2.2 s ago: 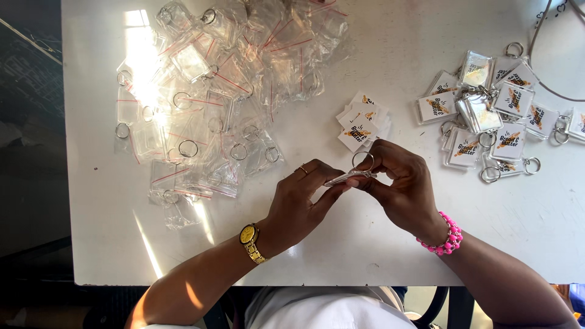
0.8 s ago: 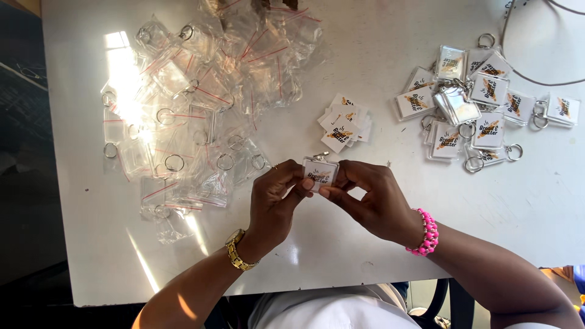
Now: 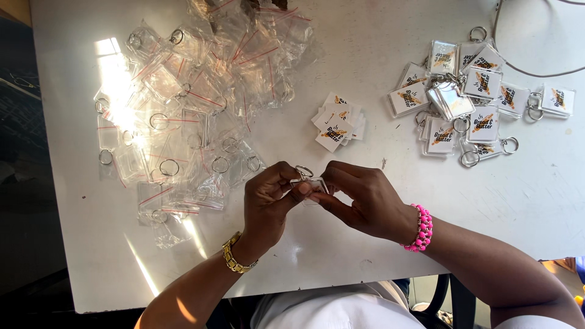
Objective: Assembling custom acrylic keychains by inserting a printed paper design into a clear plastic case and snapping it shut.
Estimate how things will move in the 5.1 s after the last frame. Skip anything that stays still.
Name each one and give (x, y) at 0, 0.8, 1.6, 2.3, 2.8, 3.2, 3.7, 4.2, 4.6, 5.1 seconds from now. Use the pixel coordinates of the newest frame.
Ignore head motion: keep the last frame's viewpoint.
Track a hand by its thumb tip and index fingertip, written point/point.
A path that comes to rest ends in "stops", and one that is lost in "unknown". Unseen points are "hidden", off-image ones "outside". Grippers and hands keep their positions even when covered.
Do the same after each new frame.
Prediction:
acrylic keychain with printed logo: (313, 185) (316, 182) (502, 92) (462, 102) stops
clear acrylic keychain case with ring: (240, 168) (240, 168) (240, 168) (240, 168) (240, 168) (240, 168) (244, 161) (288, 175) (302, 173) (310, 187)
small clear plastic bag: (242, 168) (242, 168) (242, 168) (242, 168) (242, 168) (242, 168) (243, 161) (289, 175) (304, 172) (310, 187)
left hand: (308, 185)/(302, 183) (323, 195)/(311, 190) (321, 175)/(320, 167) (319, 175)/(317, 167) (295, 163)/(295, 164) (201, 143)/(193, 117) (216, 152)/(221, 143) (281, 193)/(281, 167) (283, 178)/(275, 171) (302, 188)/(304, 186)
right hand: (314, 195)/(325, 195) (325, 183)/(330, 190) (487, 96)/(495, 88) (501, 98)/(504, 94) (352, 141)/(350, 136) (289, 181)/(286, 180) (247, 174)/(258, 159) (308, 173)/(310, 171) (324, 176)/(327, 150) (303, 209)/(304, 186)

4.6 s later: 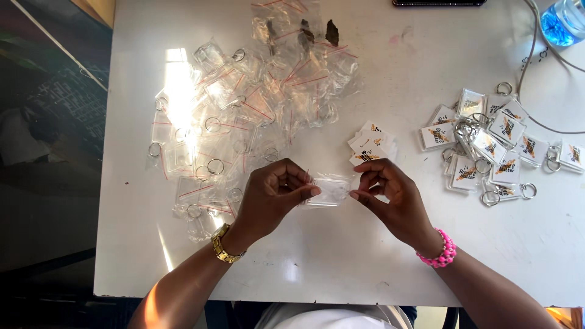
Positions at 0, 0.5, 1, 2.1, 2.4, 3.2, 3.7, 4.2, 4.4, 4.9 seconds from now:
clear acrylic keychain case with ring: (327, 190) (333, 205) (327, 199) (322, 196) (324, 196) (326, 196) (326, 194) (322, 190) stops
small clear plastic bag: (330, 189) (333, 204) (328, 197) (324, 195) (327, 195) (329, 195) (328, 193) (324, 188) stops
left hand: (317, 190)/(310, 182) (334, 202)/(335, 200) (338, 207)/(338, 204) (335, 199)/(333, 199) (334, 198)/(331, 197) (333, 196)/(331, 196) (332, 196)/(330, 196) (334, 200)/(334, 199) (337, 202)/(335, 201) (339, 211)/(335, 209)
right hand: (353, 194)/(358, 171) (330, 222)/(333, 201) (337, 217)/(339, 200) (340, 211)/(333, 195) (344, 206)/(333, 191) (342, 206)/(333, 192) (341, 206)/(332, 193) (343, 203)/(335, 197) (343, 205)/(336, 200) (339, 213)/(338, 210)

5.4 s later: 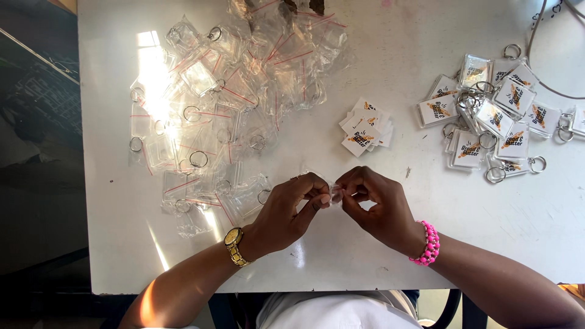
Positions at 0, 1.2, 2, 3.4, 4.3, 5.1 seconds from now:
clear acrylic keychain case with ring: (329, 194) (339, 180) (346, 161) (332, 190) (327, 193) (326, 198)
small clear plastic bag: (333, 194) (331, 180) (226, 130) hidden hidden hidden
left hand: (324, 195)/(326, 199) (309, 172)/(299, 152) (210, 125)/(210, 129) (332, 206)/(330, 173) (335, 211)/(334, 178) (332, 218)/(340, 183)
right hand: (342, 194)/(349, 195) (349, 184)/(350, 184) (362, 165)/(360, 166) (338, 194)/(327, 187) (342, 194)/(336, 189) (332, 207)/(335, 187)

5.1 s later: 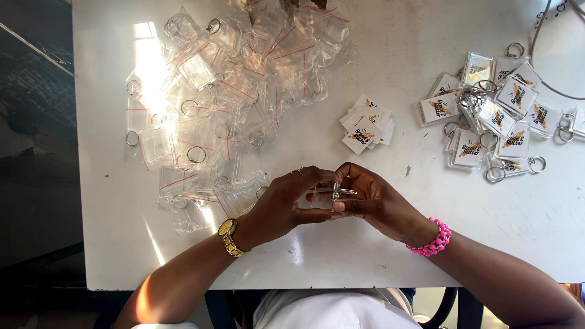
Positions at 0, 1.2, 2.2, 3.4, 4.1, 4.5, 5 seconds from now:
clear acrylic keychain case with ring: (324, 196) (301, 170) (295, 166) (306, 176) (306, 180) (293, 181) (303, 185)
printed paper logo insert: hidden hidden hidden (374, 134) (333, 182) (324, 183) (332, 195)
left hand: (330, 215)/(339, 180) (288, 151)/(318, 152) (302, 167)/(305, 153) (308, 178)/(315, 161) (318, 185)/(320, 169) (318, 190)/(304, 172) (326, 199)/(318, 179)
right hand: (331, 204)/(334, 184) (337, 192)/(338, 173) (379, 171)/(397, 131) (377, 137)/(379, 140) (339, 197)/(340, 205) (338, 191)/(339, 179) (333, 203)/(339, 207)

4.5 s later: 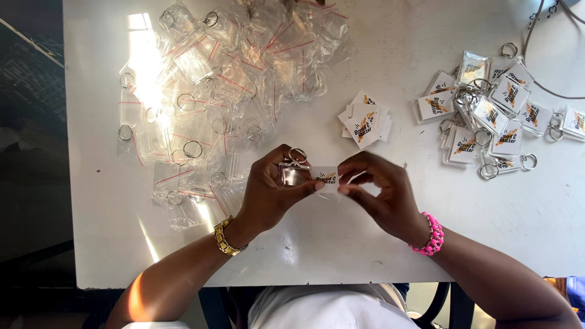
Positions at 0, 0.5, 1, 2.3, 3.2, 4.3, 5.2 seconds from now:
clear acrylic keychain case with ring: (294, 175) (303, 180) (306, 181) (300, 177) (302, 172) (332, 185) (332, 187)
printed paper logo insert: (325, 178) (333, 190) (332, 197) (339, 167) (387, 117) (333, 190) (332, 191)
printed paper logo insert: (325, 179) (331, 191) (330, 199) (341, 165) (372, 117) stops
left hand: (319, 184)/(305, 167) (326, 193)/(318, 174) (329, 195)/(323, 177) (323, 182)/(314, 170) (313, 176)/(316, 164) (330, 213)/(339, 169) (331, 220)/(338, 172)
right hand: (339, 186)/(340, 174) (333, 198)/(339, 202) (335, 214)/(334, 203) (347, 172)/(346, 172) (400, 121)/(398, 126) (338, 185)/(350, 189) (333, 194)/(340, 187)

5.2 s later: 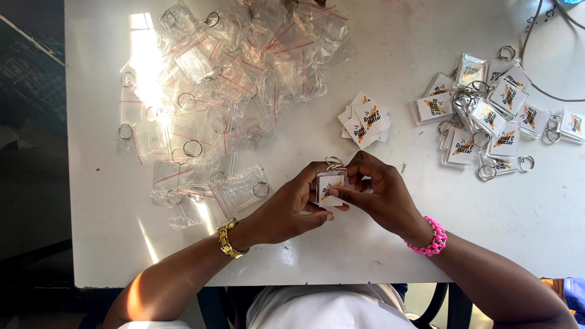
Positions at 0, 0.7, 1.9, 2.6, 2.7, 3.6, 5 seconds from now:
clear acrylic keychain case with ring: (331, 186) (340, 183) (330, 179) (330, 178) (333, 175) (342, 183) (340, 187)
printed paper logo insert: (331, 190) (339, 186) (330, 180) (330, 179) (333, 176) (342, 183) (340, 187)
left hand: (330, 218)/(337, 171) (336, 214)/(332, 161) (329, 202)/(327, 157) (324, 196)/(324, 159) (325, 192)/(323, 156) (328, 196)/(326, 177) (328, 195)/(327, 178)
right hand: (332, 193)/(340, 186) (341, 175)/(339, 177) (330, 193)/(326, 175) (332, 194)/(328, 177) (334, 190)/(332, 174) (337, 196)/(338, 173) (340, 184)/(329, 175)

